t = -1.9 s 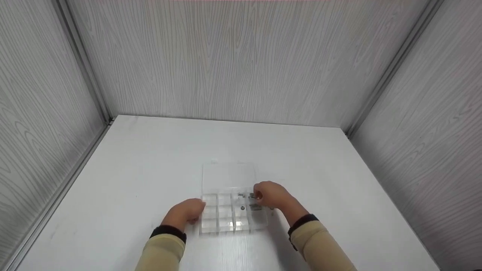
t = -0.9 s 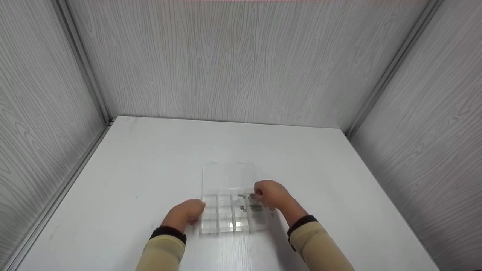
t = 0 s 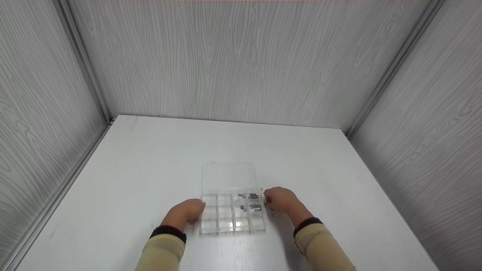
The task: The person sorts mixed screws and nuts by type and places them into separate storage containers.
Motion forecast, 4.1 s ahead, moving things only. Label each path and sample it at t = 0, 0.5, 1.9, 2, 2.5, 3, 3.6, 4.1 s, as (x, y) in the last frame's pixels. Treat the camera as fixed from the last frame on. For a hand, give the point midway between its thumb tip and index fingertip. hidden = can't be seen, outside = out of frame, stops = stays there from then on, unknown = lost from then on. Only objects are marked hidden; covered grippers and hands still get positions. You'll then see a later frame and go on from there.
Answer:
right hand: (265, 201) (265, 196) (255, 202) (254, 203) (252, 203) (243, 199) (266, 196) (268, 200)

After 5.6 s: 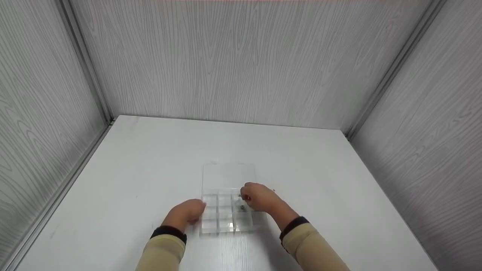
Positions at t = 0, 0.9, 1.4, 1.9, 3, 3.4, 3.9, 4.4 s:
small metal nut: hidden hidden hidden hidden (252, 196) (244, 200) (238, 211) (238, 211)
right hand: (242, 196) (266, 192) (270, 197) (269, 199) (251, 193) (242, 197) (254, 192) (264, 201)

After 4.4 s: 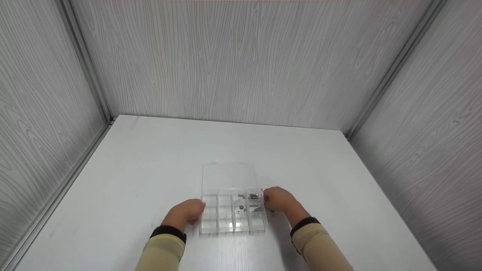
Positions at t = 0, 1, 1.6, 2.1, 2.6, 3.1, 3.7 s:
right hand: (263, 201) (264, 199) (263, 194) (261, 200) (263, 200) (266, 197) (258, 189)

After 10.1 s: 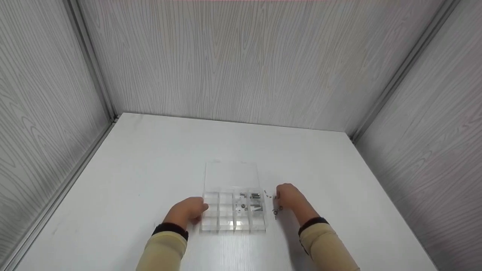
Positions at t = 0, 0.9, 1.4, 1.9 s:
right hand: (275, 198) (246, 195) (253, 195) (271, 202)

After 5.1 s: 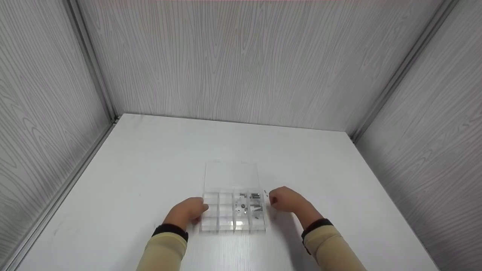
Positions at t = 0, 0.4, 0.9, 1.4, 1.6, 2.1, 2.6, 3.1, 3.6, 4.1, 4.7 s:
metal hex nut: (272, 204) (260, 199) (247, 201) (243, 206) stops
small metal screw: (275, 218) (275, 218) (275, 218) (275, 218) (275, 218) (274, 216) (271, 211) (260, 212) (258, 220) stops
right hand: (270, 201) (257, 196) (244, 198) (266, 202) (273, 209) (274, 209) (271, 205) (261, 207) (266, 203) (274, 204) (276, 204)

